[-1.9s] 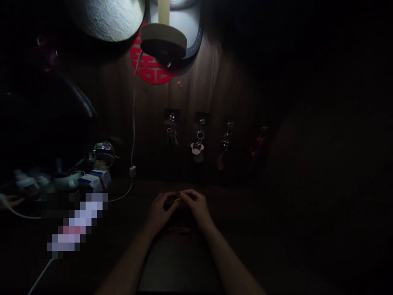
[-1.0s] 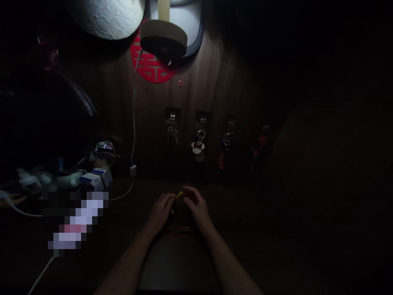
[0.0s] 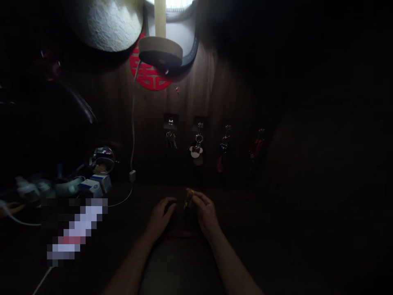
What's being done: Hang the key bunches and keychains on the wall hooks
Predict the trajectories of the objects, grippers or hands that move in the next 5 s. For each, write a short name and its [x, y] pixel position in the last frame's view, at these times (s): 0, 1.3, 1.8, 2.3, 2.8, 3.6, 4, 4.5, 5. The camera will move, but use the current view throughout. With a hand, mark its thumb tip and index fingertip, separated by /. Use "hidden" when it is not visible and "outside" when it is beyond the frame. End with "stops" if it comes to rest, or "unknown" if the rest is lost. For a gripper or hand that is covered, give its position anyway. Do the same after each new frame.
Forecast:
yellow cord keychain: [188, 199] [265, 164] [262, 150] [256, 149] stops
orange-brown strap keychain: [181, 234] [181, 234] [181, 234] [181, 234] [181, 234] [181, 234] [181, 234] [185, 225] [188, 214]
left hand: [174, 204]/[177, 201] [174, 203]/[175, 201] [174, 203]/[176, 202] [175, 203]/[176, 202] [174, 203]/[176, 203] [172, 202]/[174, 202] [170, 200]/[172, 200] [176, 207]/[179, 207] [188, 224]/[186, 210]
right hand: [193, 196]/[190, 192] [267, 155]/[265, 156] [263, 138]/[262, 138] [258, 141]/[262, 141] [254, 155]/[261, 153] [201, 198]/[203, 194] [186, 239]/[186, 228] [191, 213]/[193, 211] [198, 206]/[197, 202]

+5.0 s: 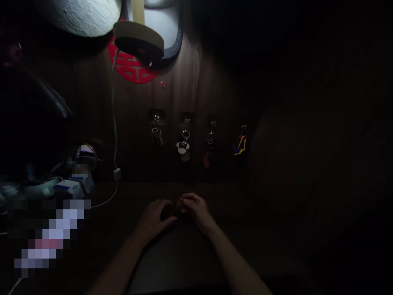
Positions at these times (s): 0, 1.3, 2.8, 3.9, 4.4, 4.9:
orange-brown strap keychain: [174, 209] [170, 210] [243, 147] stops
left hand: [174, 218]/[173, 205] [169, 205]/[171, 205] [162, 197]/[164, 205] [161, 196]/[163, 204] [159, 196]/[162, 203] [163, 201]/[167, 206]
right hand: [183, 200]/[183, 197] [171, 211]/[170, 209] [244, 148]/[245, 152] [240, 156]/[241, 157] [227, 181]/[228, 182] [189, 217]/[188, 217]

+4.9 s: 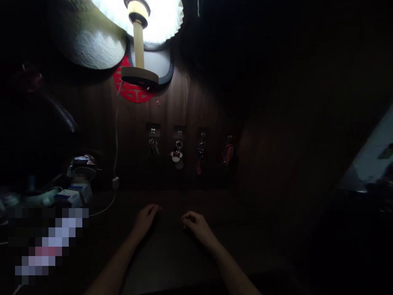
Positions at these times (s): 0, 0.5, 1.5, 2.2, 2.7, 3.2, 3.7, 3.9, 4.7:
bunch of metal keys: [154, 147] [154, 147] [154, 147] [154, 147] [154, 147] [151, 144] [151, 141] [149, 140] [139, 158]
left hand: [159, 206]/[162, 211] [112, 210]/[124, 192] [91, 217]/[97, 199] [144, 224]/[141, 226] [157, 149]/[144, 142] [159, 145]/[153, 144] [159, 145]/[158, 145] [159, 145]/[157, 145] [150, 162]/[149, 164]
right hand: [182, 219]/[182, 220] [195, 208]/[186, 187] [197, 210]/[196, 185] [179, 221]/[180, 222] [179, 221]/[180, 222] [179, 220]/[180, 222] [173, 158]/[168, 152] [164, 140]/[155, 132] [161, 140]/[153, 132]

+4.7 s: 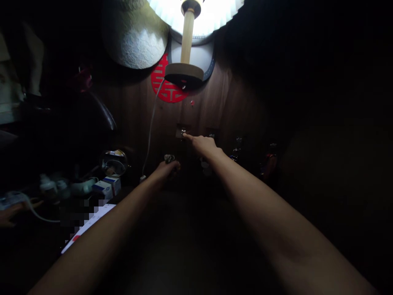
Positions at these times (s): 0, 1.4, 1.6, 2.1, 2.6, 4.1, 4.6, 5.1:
bunch of metal keys: [170, 161] [150, 223] stops
Minnie Mouse keychain with fob: [206, 166] [206, 166] [206, 166] [211, 160] [215, 163] [167, 226] [177, 231] [177, 231]
dark keychain with pink tag: [236, 154] [236, 154] [236, 154] [236, 154] [236, 154] [236, 154] [236, 154] [245, 159]
left hand: [179, 166]/[178, 168] [159, 224]/[158, 198] [185, 185]/[180, 170] [220, 158]/[208, 153] [221, 153]/[220, 158] [179, 205]/[178, 203] [209, 177]/[205, 171] [247, 158]/[240, 156]
right hand: [193, 144]/[184, 134] [217, 227]/[207, 215] [222, 194]/[215, 182] [216, 172]/[211, 158] [228, 161]/[218, 155] [241, 204]/[230, 189] [255, 184]/[248, 171] [242, 170]/[236, 158]

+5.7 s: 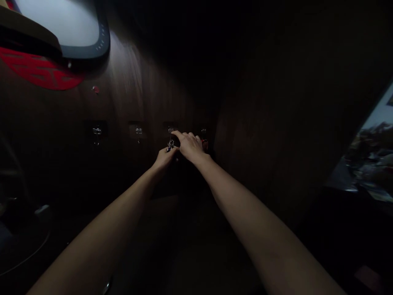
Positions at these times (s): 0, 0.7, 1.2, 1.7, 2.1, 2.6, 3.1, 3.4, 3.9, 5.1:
orange-brown strap keychain: [204, 145] [204, 145] [204, 148] [205, 148] [208, 139] [170, 228] [137, 284] [138, 287] outside outside
dark keychain with pink tag: [171, 150] [137, 235] hidden hidden hidden hidden [121, 263] stops
red cord keychain: hidden hidden [204, 151] [207, 150] [209, 143] [171, 225] [145, 249] [148, 253] [140, 262] [140, 262]
left hand: [180, 147]/[178, 150] [148, 234]/[149, 231] [209, 153]/[198, 147] [211, 153]/[207, 153] [214, 148]/[210, 146] [171, 235]/[171, 217] outside/[138, 289] outside/[126, 275] outside/[83, 284] outside
right hand: [179, 143]/[172, 133] [212, 165]/[206, 154] [205, 160]/[202, 151] [215, 147]/[207, 134] [210, 139]/[203, 135] [195, 201]/[186, 186] [159, 238]/[151, 222] [168, 231]/[164, 210] [172, 218]/[172, 214] [187, 207]/[167, 249]

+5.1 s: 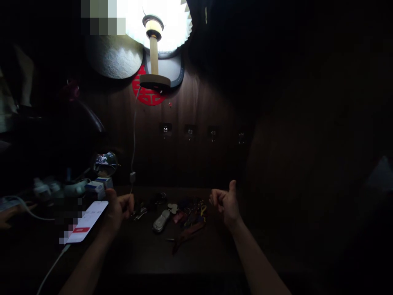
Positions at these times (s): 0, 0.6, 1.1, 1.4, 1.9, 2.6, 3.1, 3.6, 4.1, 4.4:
bunch of metal keys: [141, 211] [141, 218] [142, 224] [146, 225] [148, 227] [169, 209] [169, 208] [147, 224] stops
small dark key ring: hidden hidden hidden hidden hidden [172, 205] [170, 199] [191, 153] [189, 143] [189, 145]
left hand: [108, 191]/[130, 214] [141, 211]/[142, 205] [131, 214]/[138, 210] [148, 219]/[148, 216] [153, 214]/[152, 214] [171, 201]/[173, 201] [169, 195]/[171, 197] [135, 191]/[137, 190] [140, 191]/[142, 190] [141, 191]/[143, 191]
right hand: [232, 181]/[216, 205] [202, 210]/[192, 203] [202, 210]/[194, 209] [203, 210]/[195, 210] [203, 209]/[196, 209] [184, 201]/[179, 197] [170, 199]/[173, 201] [191, 150]/[192, 150] [187, 143]/[189, 141] [188, 154]/[193, 150]

